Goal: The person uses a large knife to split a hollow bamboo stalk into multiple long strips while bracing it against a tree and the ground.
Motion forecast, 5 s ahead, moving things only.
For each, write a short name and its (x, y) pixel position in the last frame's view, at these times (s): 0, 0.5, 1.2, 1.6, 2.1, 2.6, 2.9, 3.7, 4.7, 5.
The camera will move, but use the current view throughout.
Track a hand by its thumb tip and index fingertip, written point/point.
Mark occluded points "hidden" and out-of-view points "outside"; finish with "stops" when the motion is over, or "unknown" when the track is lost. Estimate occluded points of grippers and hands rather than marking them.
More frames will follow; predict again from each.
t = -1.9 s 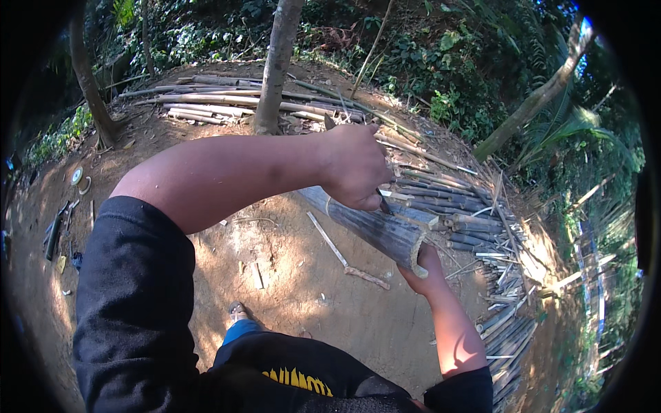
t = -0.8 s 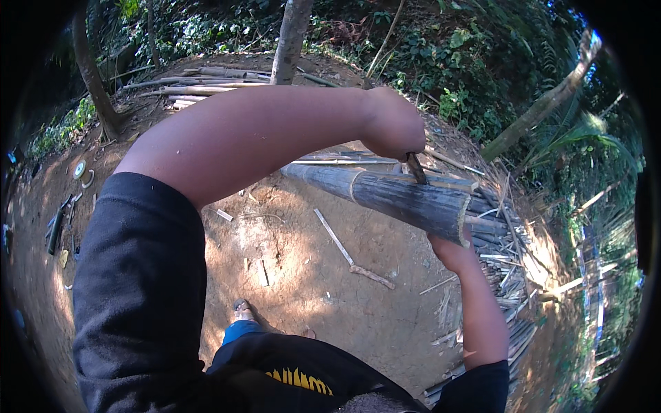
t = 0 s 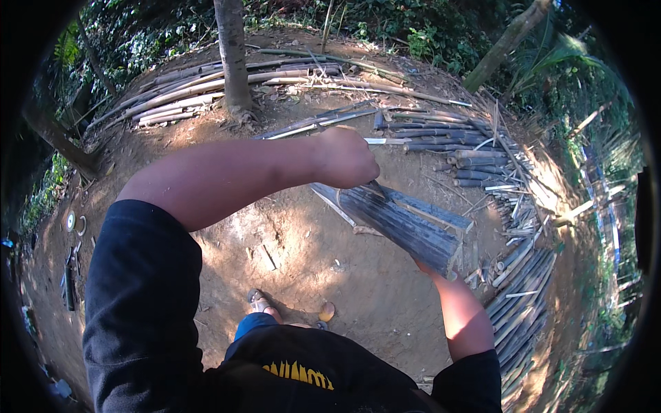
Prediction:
long split bamboo stalk: (387, 217) (398, 213) (394, 213) (391, 212) (368, 226) (302, 263) (290, 258) (289, 267) (280, 255) (278, 259)
large knife with dark handle: (378, 191) (400, 191) (398, 189) (396, 186) (361, 194) (287, 262) (277, 260) (285, 262) (259, 263) (246, 270)
left hand: (354, 173)/(355, 172) (376, 171)/(376, 171) (375, 171)/(373, 170) (375, 170)/(374, 169) (350, 191)/(346, 177) (267, 244)/(268, 234) (280, 263)/(291, 238) (277, 273)/(294, 245) (278, 351)/(279, 325) (300, 377)/(314, 338)
right hand: (405, 233)/(408, 210) (423, 233)/(431, 216) (418, 230)/(424, 214) (417, 230)/(424, 215) (393, 251)/(392, 229) (326, 318)/(329, 307) (315, 316)/(317, 304) (297, 328)/(296, 306) (314, 317)/(314, 300) (318, 305)/(316, 296)

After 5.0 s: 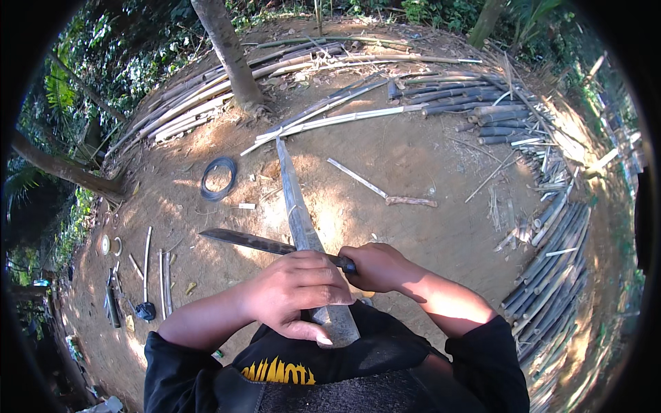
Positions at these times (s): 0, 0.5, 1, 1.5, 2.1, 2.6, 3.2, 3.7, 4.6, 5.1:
long split bamboo stalk: (304, 229) (314, 240) (318, 235) (305, 234) (302, 240) (308, 230) (280, 214) (275, 227) (203, 222) (161, 199)
large knife with dark handle: (277, 248) (292, 253) (307, 248) (289, 247) (283, 239) (309, 210) (260, 201) (253, 212) (223, 192) (222, 162)
left hand: (331, 345)/(343, 302) (299, 329)/(304, 298) (300, 292)/(306, 265) (251, 254)/(261, 222) (238, 231)/(248, 218) (244, 199)/(259, 181) (270, 284)/(264, 265) (304, 301)/(283, 281) (239, 245)/(184, 199) (186, 241)/(136, 184)
right hand: (352, 274)/(349, 265) (353, 263)/(346, 257) (349, 268)/(350, 263) (352, 264)/(347, 258) (346, 250)/(343, 244) (358, 221)/(356, 218) (338, 235)/(335, 226) (328, 250)/(328, 243) (280, 228)/(278, 214) (269, 183)/(269, 179)

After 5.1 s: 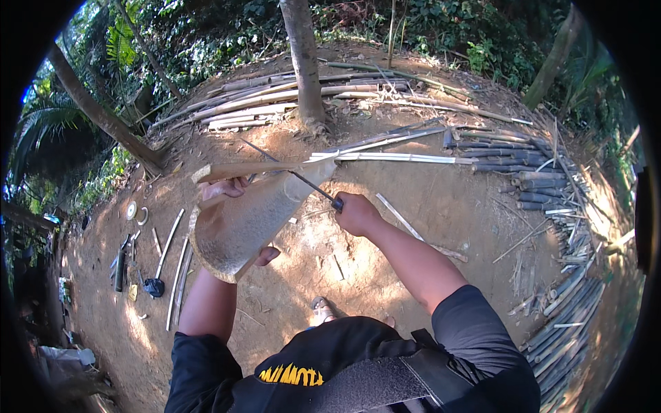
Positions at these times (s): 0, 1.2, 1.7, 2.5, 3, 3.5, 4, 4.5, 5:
long split bamboo stalk: (260, 206) (299, 101) (293, 92) (294, 87) (297, 85) (289, 91) (326, 63) (366, 48) (359, 52)
large knife with dark handle: (299, 178) (317, 133) (307, 127) (309, 115) (306, 122) (299, 122) (319, 115) (347, 104) (338, 107)
left hand: (278, 257)/(233, 181) (298, 121)/(269, 43) (284, 95)/(259, 35) (285, 80)/(263, 40) (278, 95)/(260, 38) (235, 117)/(244, 49) (295, 62)/(288, 9) (383, 22)/outside (366, 37)/outside
right hand: (342, 211)/(341, 207) (327, 187)/(333, 176) (311, 175)/(319, 168) (332, 166)/(338, 160) (322, 170)/(328, 163) (325, 167)/(327, 161) (329, 157)/(335, 154) (371, 138)/(369, 133) (358, 147)/(360, 143)

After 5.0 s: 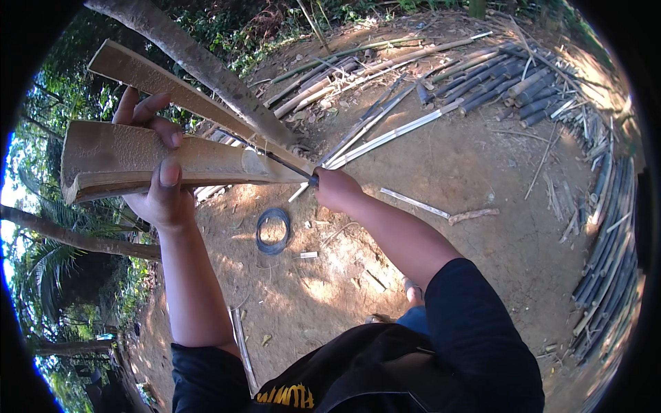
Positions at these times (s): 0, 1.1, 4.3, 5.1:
long split bamboo stalk: (196, 162) (203, 187) (189, 115) (218, 85)
large knife with dark handle: (276, 158) (290, 175) (290, 147) (294, 137)
left hand: (168, 165)/(135, 91) (93, 256)/(87, 160) (124, 118)/(125, 98) (224, 88)/(222, 78)
right hand: (320, 190)/(321, 181) (320, 196)/(320, 195) (323, 154)/(325, 152) (303, 155)/(310, 153)

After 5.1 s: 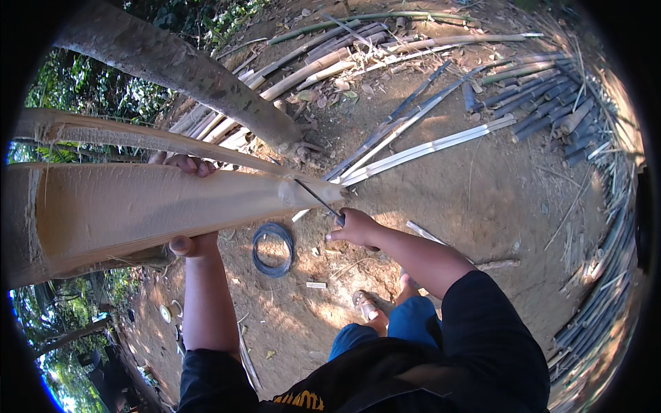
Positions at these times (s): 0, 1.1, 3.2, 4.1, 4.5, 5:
long split bamboo stalk: (155, 206) (187, 103) hidden (223, 177) (231, 176) (242, 175)
large knife with dark handle: (315, 196) (320, 174) (312, 183) (320, 187) (328, 186) (330, 186)
left hand: (173, 246)/(163, 151) (200, 123)/(199, 75) unknown
right hand: (332, 235)/(341, 226) (346, 206)/(348, 199) (332, 214)/(333, 209) (329, 210)/(337, 207) (351, 203)/(352, 200) (356, 199)/(354, 197)

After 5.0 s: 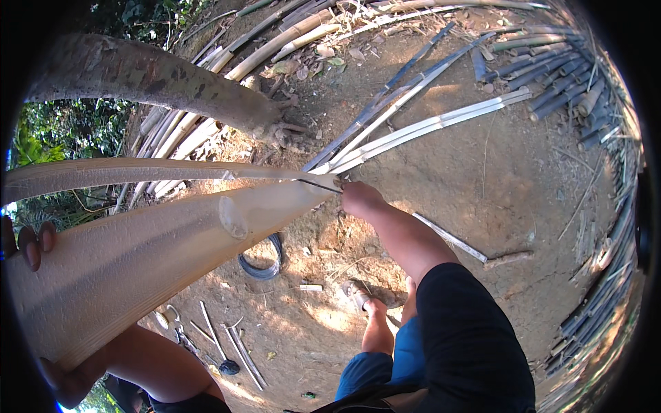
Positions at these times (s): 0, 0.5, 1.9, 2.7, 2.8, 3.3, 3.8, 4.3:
long split bamboo stalk: (145, 253) (139, 222) (71, 230) (119, 218) (123, 217) (141, 209) (208, 156) (260, 188)
large knife with dark handle: (315, 185) (314, 183) (314, 188) (316, 190) (315, 190) (303, 184) (307, 186) (268, 182)
right hand: (351, 201)/(348, 197) (343, 206)/(343, 199) (339, 222)/(340, 206) (330, 228)/(342, 219) (325, 229)/(338, 220) (325, 233)/(328, 221) (298, 244)/(305, 220) (473, 243)/(481, 236)

